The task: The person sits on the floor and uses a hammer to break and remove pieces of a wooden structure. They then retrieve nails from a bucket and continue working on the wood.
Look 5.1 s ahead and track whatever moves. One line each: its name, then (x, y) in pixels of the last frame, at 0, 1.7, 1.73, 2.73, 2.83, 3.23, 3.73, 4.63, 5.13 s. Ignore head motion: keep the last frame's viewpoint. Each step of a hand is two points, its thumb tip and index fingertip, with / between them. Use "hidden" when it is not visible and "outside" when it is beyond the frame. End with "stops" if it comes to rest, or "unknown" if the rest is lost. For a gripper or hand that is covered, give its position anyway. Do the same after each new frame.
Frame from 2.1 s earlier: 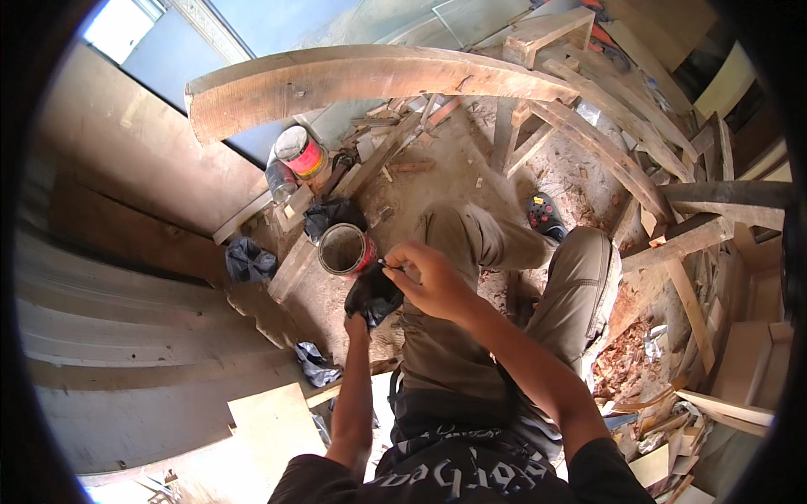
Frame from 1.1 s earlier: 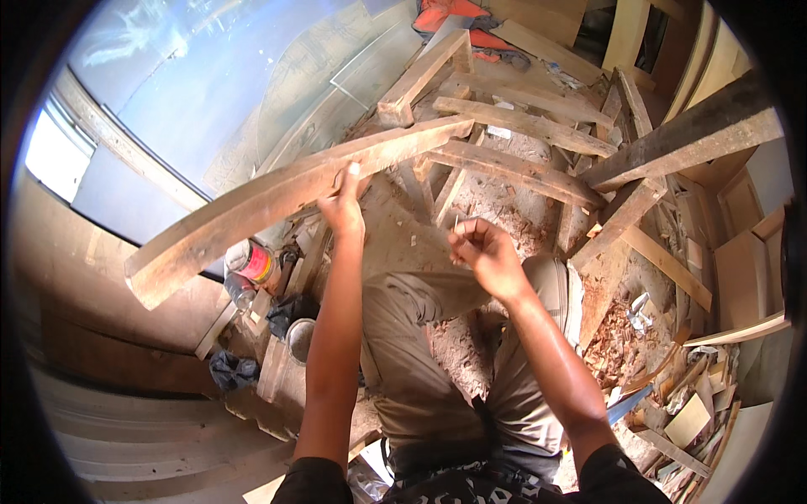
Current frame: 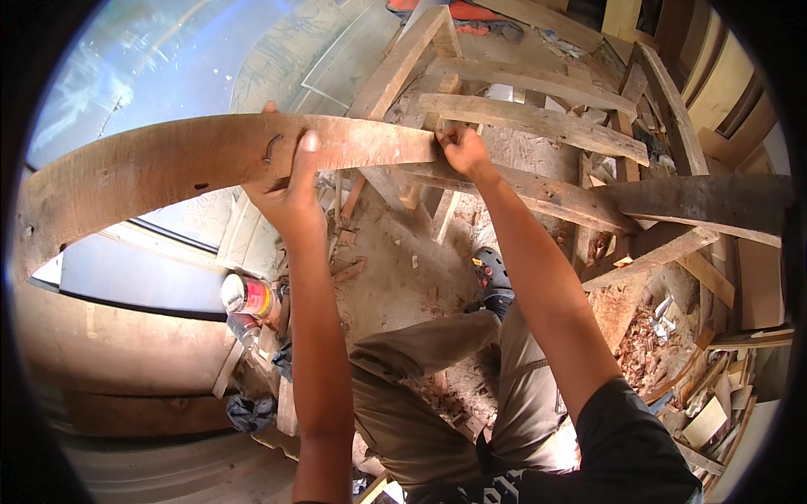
curved wooden beam: (240, 151) (223, 171) (223, 172) (230, 177) (229, 178) (228, 175) (236, 113) (255, 56) (261, 55)
left hand: (308, 131)/(259, 116) (327, 162)/(306, 116) (327, 163)/(306, 117) (324, 164)/(297, 116) (325, 165)/(298, 119) (321, 163)/(295, 115) (320, 122)/(299, 81) (321, 62)/(313, 59) (323, 70)/(316, 61)
right hand: (439, 137)/(444, 137) (450, 139)/(445, 132) (449, 140)/(445, 132) (448, 140)/(446, 132) (447, 139)/(446, 132) (446, 135)/(448, 132) (458, 130)/(459, 125) stops

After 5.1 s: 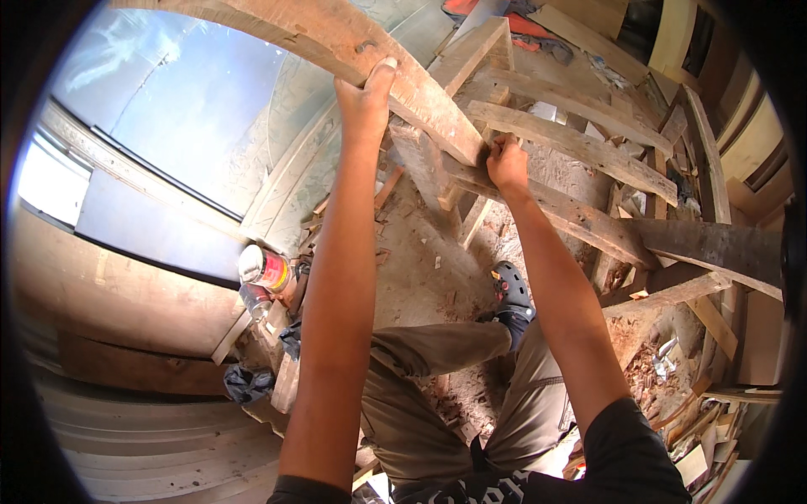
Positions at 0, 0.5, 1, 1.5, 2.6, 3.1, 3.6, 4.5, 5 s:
curved wooden beam: (338, 35) (314, 53) (319, 45) (315, 45) (319, 48) (317, 47) (322, 43) (314, 56) (356, 80)
left hand: (389, 62)/(382, 52) (382, 73)/(372, 63) (385, 69)/(369, 44) (384, 71)/(371, 45) (383, 70)/(365, 47) (381, 72)/(365, 40) (389, 63)/(370, 32) (375, 66)/(360, 68) (385, 60)/(367, 59)
right hand: (496, 146)/(498, 141) (492, 148)/(493, 144) (491, 143)/(490, 142) (487, 142)/(486, 143) (495, 149)/(492, 145) (494, 150)/(486, 150) (505, 137)/(503, 133) (483, 141)/(488, 139) (523, 183)/(517, 190)

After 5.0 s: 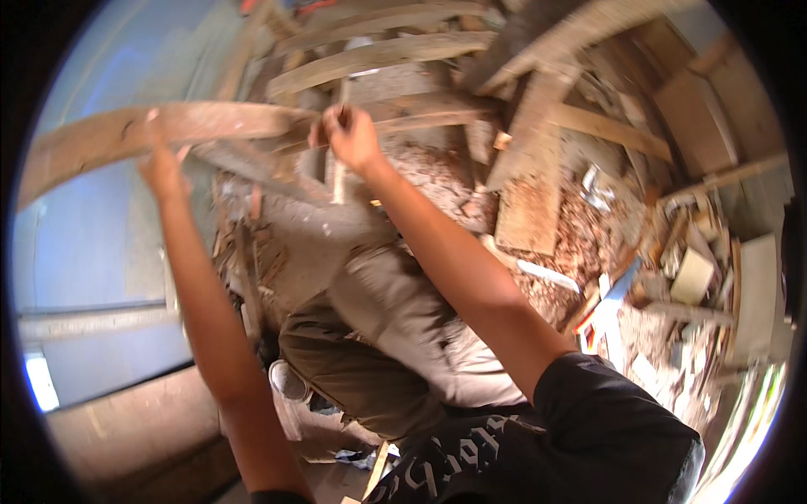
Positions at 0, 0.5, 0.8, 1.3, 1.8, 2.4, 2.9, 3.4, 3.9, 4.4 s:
curved wooden beam: (158, 127) (176, 109) (185, 103) (202, 80) (185, 96) (162, 123) (163, 150) (165, 224) (219, 242) (214, 227)
hammer with black grip: hidden hidden hidden hidden (408, 294) (420, 266) (424, 304) (360, 179) (321, 184) (313, 168)
left hand: (163, 100)/(162, 105) (156, 101)/(158, 109) (154, 96)/(158, 107) (169, 89)/(168, 82) (161, 89)/(165, 90) (155, 112)/(153, 107) (161, 139)/(163, 139) (213, 179)/(211, 178) (236, 238)/(228, 235) (213, 217)/(208, 226)
right hand: (344, 110)/(343, 119) (531, 279)/(532, 285) (566, 310)/(562, 313) (605, 299)/(594, 301) (511, 220)/(505, 209) (415, 277)/(432, 264) (409, 302)/(426, 303) (334, 180)/(340, 192) (300, 153)/(313, 172) (294, 140)/(299, 163)

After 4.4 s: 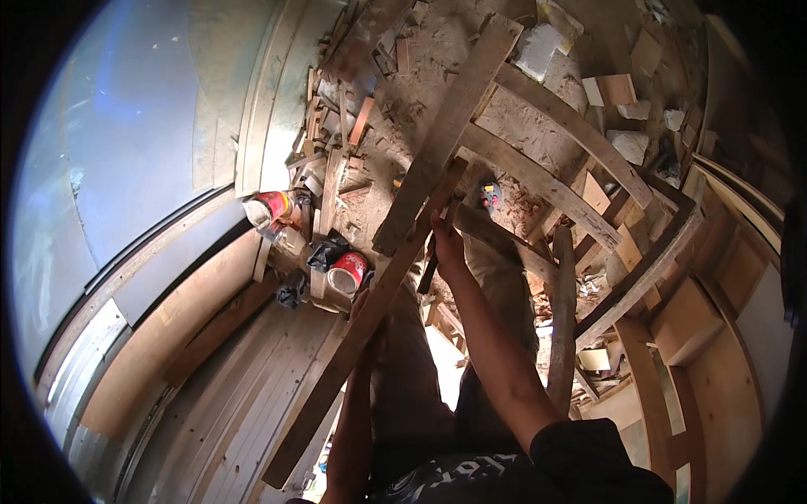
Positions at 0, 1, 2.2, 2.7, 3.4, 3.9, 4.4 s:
curved wooden beam: (378, 302) (382, 340) (380, 333) (372, 306) (372, 301) (391, 295) (390, 288)
left hand: (388, 316)/(369, 293) (352, 403)/(340, 380) (374, 280)/(372, 268) (406, 284)/(391, 259) (405, 285)/(389, 255) (413, 286)/(394, 258) (406, 289)/(390, 271)

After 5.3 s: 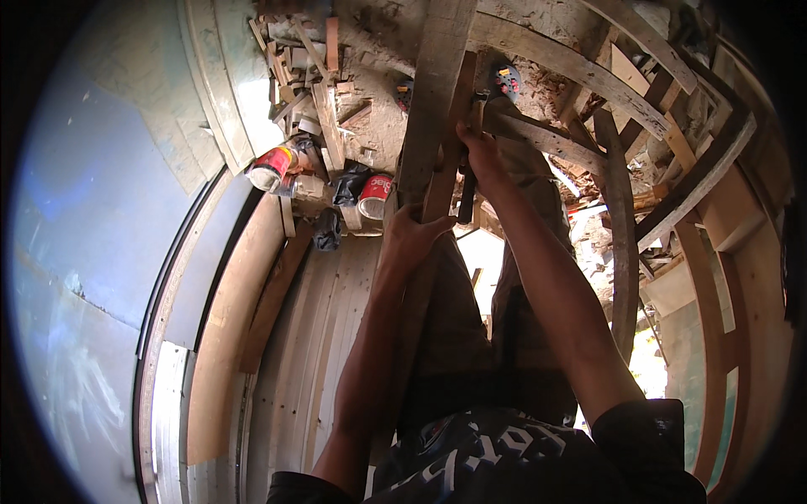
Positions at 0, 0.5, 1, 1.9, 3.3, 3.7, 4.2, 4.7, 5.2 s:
curved wooden beam: (431, 227) (432, 257) (440, 277) (446, 281) (423, 237) (420, 233) (415, 231) (424, 227) (430, 206)
hammer with black grip: (473, 159) (478, 160) (486, 160) (491, 162) (464, 160) (459, 151) (461, 146) (462, 150) (466, 156)
left hand: (448, 223)/(429, 214) (440, 213)/(433, 208) (454, 215)/(429, 199) (454, 216)/(436, 202) (433, 195)/(435, 205) (441, 193)/(407, 196) (371, 240)/(375, 248) (438, 196)/(393, 163) (444, 206)/(427, 151)
right hand: (458, 124)/(455, 139) (462, 125)/(458, 134) (470, 127)/(466, 133) (475, 125)/(470, 129) (451, 129)/(449, 141) (448, 125)/(445, 137) (447, 123)/(443, 138) (452, 125)/(451, 134) (456, 132)/(455, 136)

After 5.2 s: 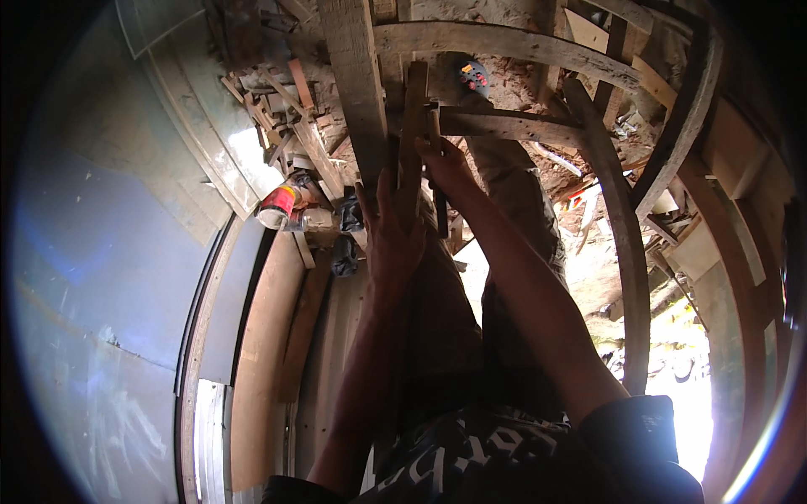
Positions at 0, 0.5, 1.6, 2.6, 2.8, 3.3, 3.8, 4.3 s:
curved wooden beam: (406, 220) (409, 198) (413, 158) (413, 140) (418, 133) (419, 134) (420, 145) (423, 222)
hammer with black grip: (436, 164) (430, 154) (463, 164) (448, 166) (455, 170) (449, 168) (453, 151) (448, 157)
left hand: (416, 218)/(384, 171) (416, 214)/(387, 170) (425, 203)/(433, 184) (422, 183)/(410, 175) (429, 179)/(420, 171) (421, 181)/(419, 179) (417, 178)/(414, 166) (378, 189)/(387, 181)
right hand: (419, 144)/(422, 147) (409, 146)/(419, 141) (450, 134)/(444, 150) (443, 141)/(424, 149) (449, 143)/(433, 152) (440, 134)/(431, 142) (435, 138)/(442, 140) (425, 135)/(433, 131)

